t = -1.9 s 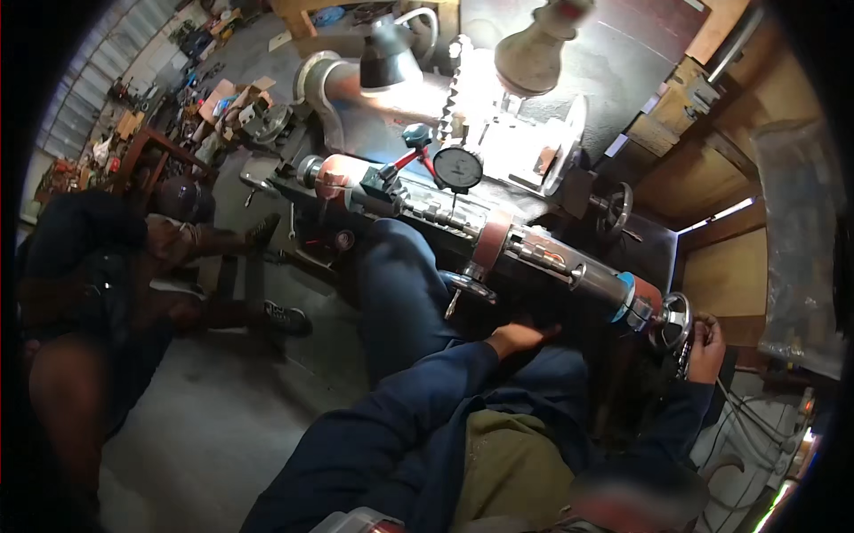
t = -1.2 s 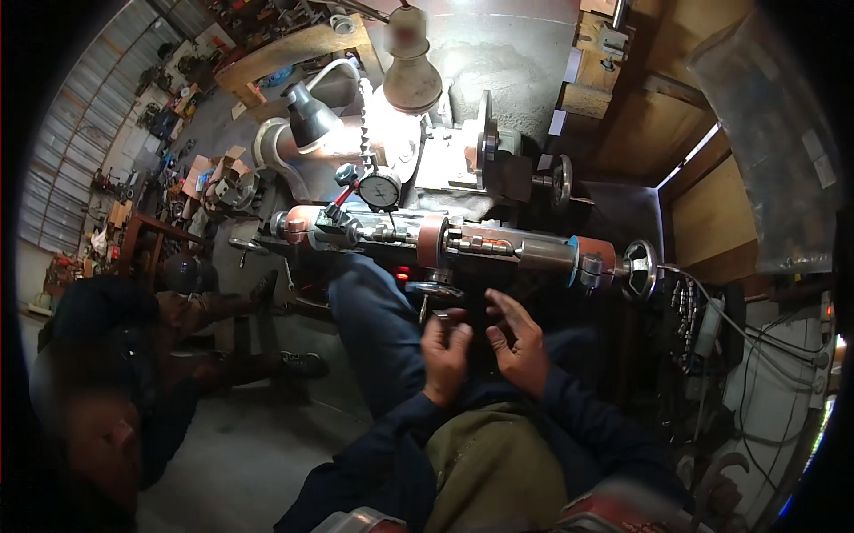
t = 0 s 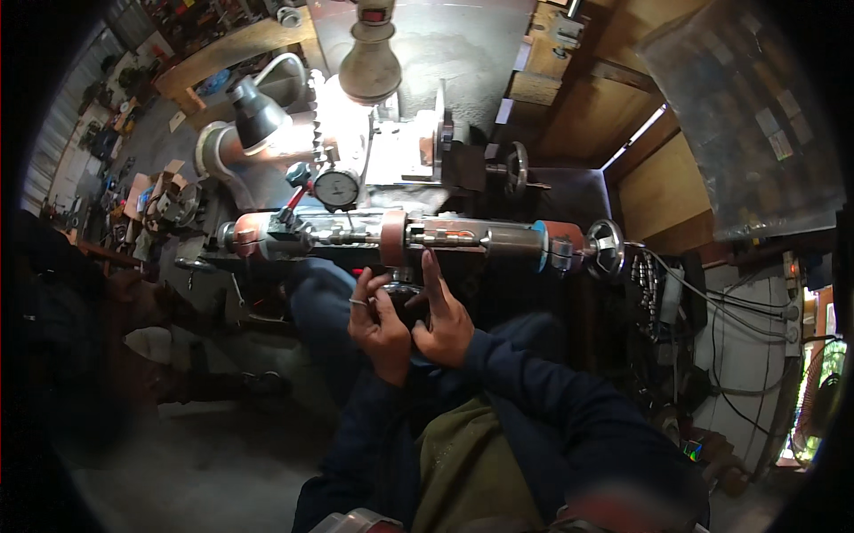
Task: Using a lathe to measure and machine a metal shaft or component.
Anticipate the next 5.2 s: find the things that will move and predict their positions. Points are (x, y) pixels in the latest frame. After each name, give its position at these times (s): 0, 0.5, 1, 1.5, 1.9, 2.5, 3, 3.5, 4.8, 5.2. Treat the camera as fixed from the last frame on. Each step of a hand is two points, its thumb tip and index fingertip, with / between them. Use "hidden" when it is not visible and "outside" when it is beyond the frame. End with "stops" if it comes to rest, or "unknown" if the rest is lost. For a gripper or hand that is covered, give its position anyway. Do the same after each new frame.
chrome spoked handwheel: (604, 249) (604, 249) (609, 248) (613, 245) (599, 246) (578, 248) (563, 250) (549, 236) (607, 248) (613, 248)
steel camshaft: (370, 237) (370, 237) (370, 237) (380, 236) hidden hidden hidden hidden (375, 238) (387, 235)
small thin metal pin: (358, 302) (425, 295) hidden hidden hidden hidden hidden hidden hidden hidden
left hand: (377, 293)/(364, 268) (444, 293)/(445, 275) (462, 321)/(458, 320) (477, 334)/(481, 332) (478, 328)/(480, 317) (467, 302)/(457, 299) (472, 321)/(468, 313) (461, 319)/(459, 315) (464, 320)/(461, 317) (469, 316)/(468, 314)
right hand: (427, 321)/(436, 251) (461, 297)/(473, 239) (642, 245)/(636, 230) (632, 230)/(627, 224) (589, 222)/(582, 218) (556, 237)/(554, 234) (564, 271)/(565, 265) (576, 276)/(578, 267) (612, 245)/(615, 236) (615, 257)/(612, 254)

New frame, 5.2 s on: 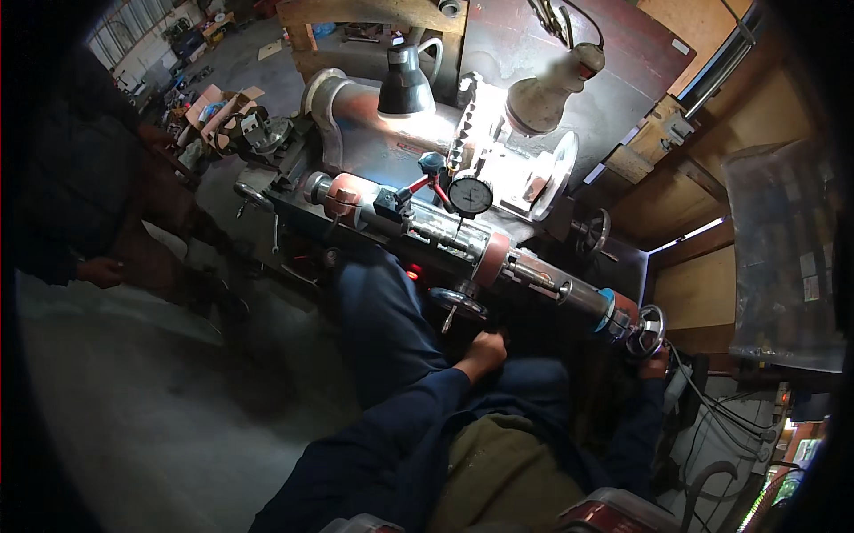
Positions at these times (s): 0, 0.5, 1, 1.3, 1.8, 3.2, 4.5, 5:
left hand: (502, 346)/(500, 344) (508, 349)/(506, 347) (515, 353)/(511, 352) (516, 354)/(512, 352) (520, 352)/(517, 344) (457, 254)/(453, 253) (472, 251)/(465, 254) (470, 251)/(462, 254)
right hand: (644, 339)/(642, 335) (650, 362)/(654, 354) (676, 334)/(670, 330) (675, 323)/(669, 320) (647, 327)/(645, 323) (656, 328)/(651, 329) (652, 338)/(658, 337) (651, 339)/(655, 336)

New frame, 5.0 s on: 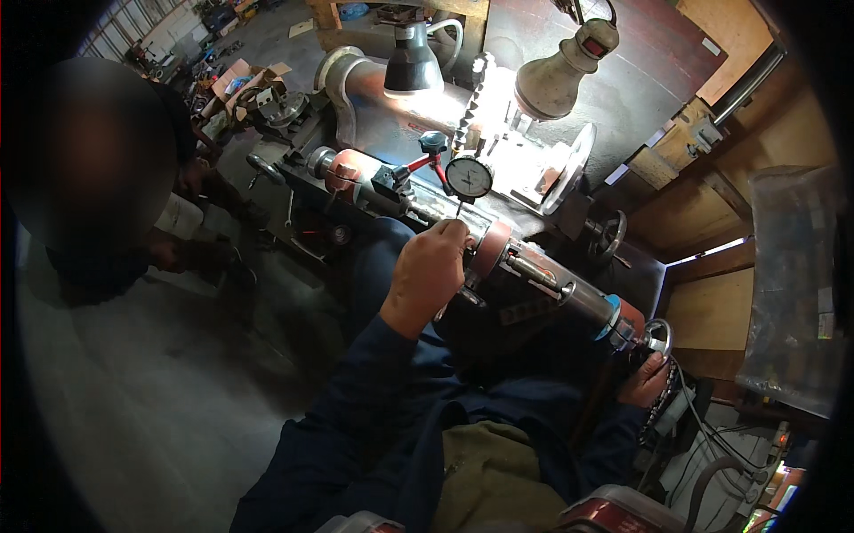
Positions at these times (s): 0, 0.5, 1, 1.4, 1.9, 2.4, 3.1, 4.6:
small thin metal pin: hidden hidden (493, 341) hidden hidden hidden (426, 251) hidden
left hand: (469, 238)/(460, 241) (468, 240)/(463, 239) (533, 372)/(536, 370) (521, 360)/(519, 357) unknown
right hand: (656, 355)/(661, 352) (671, 358)/(665, 351) (644, 362)/(645, 361) (659, 376)/(661, 367) (681, 349)/(677, 345) (677, 341)/(678, 332) (676, 342)/(675, 331) (767, 407)/(758, 368)

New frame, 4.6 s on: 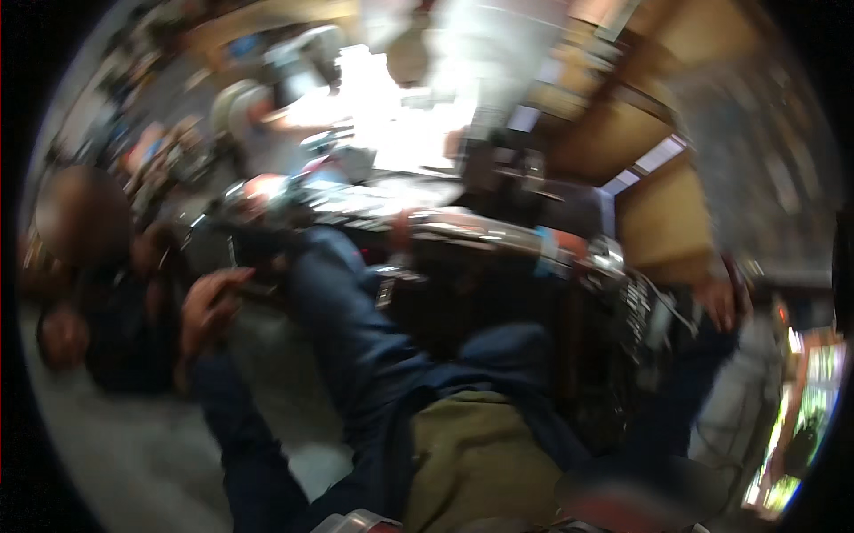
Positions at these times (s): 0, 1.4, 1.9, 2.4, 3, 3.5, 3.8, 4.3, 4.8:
chrome spoked handwheel: (604, 263) (619, 268) stops
left hand: (234, 299)/(241, 277) (498, 315)/(491, 316) stops
right hand: (752, 289)/(726, 254) (612, 295)/(614, 288) (643, 272)/(637, 269) (641, 250)/(634, 251) (613, 268)/(608, 262) (621, 296)/(618, 288) (636, 280)/(630, 273) (642, 254)/(637, 253) (624, 244)/(617, 247)

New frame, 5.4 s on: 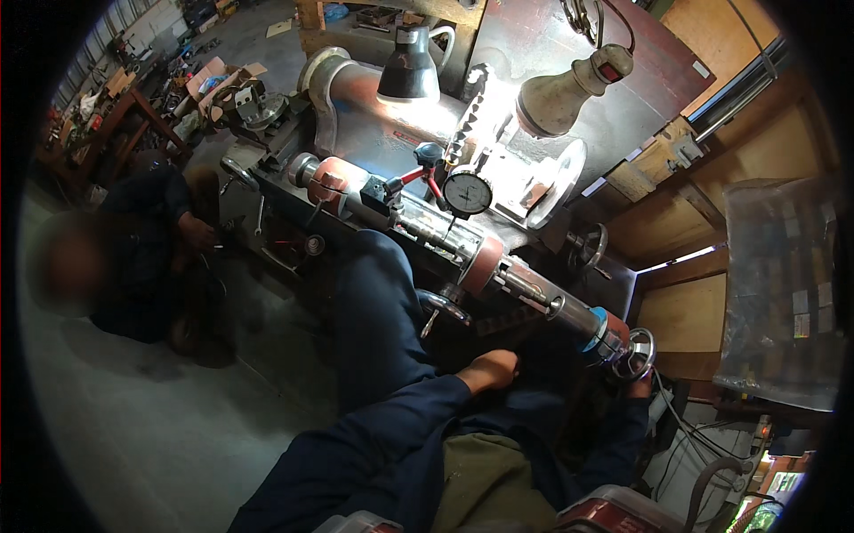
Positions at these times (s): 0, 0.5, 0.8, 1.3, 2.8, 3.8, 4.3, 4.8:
left hand: (514, 373)/(511, 371) (514, 374)/(510, 371) (514, 375)/(510, 371) (515, 374)/(511, 371) (519, 369)/(518, 364) (424, 267)/(409, 233) (503, 350)/(511, 334) (495, 388)/(497, 384)
right hand: (627, 357)/(626, 356) (650, 374)/(645, 367) (665, 352)/(660, 350) (642, 337)/(640, 336) (638, 377)/(639, 368) (631, 377)/(633, 367) (637, 378)/(639, 372) (634, 370)/(632, 365)

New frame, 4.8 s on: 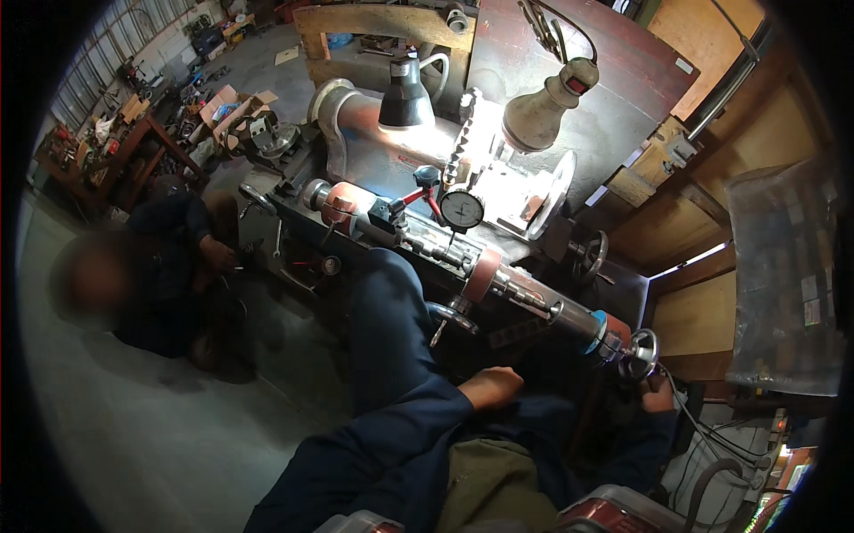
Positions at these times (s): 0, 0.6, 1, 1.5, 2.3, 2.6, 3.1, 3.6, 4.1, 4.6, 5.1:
left hand: (506, 396)/(509, 392) (513, 394)/(511, 389) (510, 391)/(505, 388) (529, 379)/(520, 373) (520, 337)/(537, 289) (527, 366)/(549, 332) (532, 377)/(523, 376) (528, 380)/(523, 377) stops
right hand: (643, 373)/(641, 368) (627, 376)/(629, 368) (657, 369)/(657, 363) (662, 357)/(662, 351) (644, 350)/(657, 336) (669, 361)/(668, 354) (648, 347)/(646, 344) (641, 385)/(645, 377) (667, 363)/(663, 358) (662, 339)/(658, 337) (641, 348)/(641, 344)

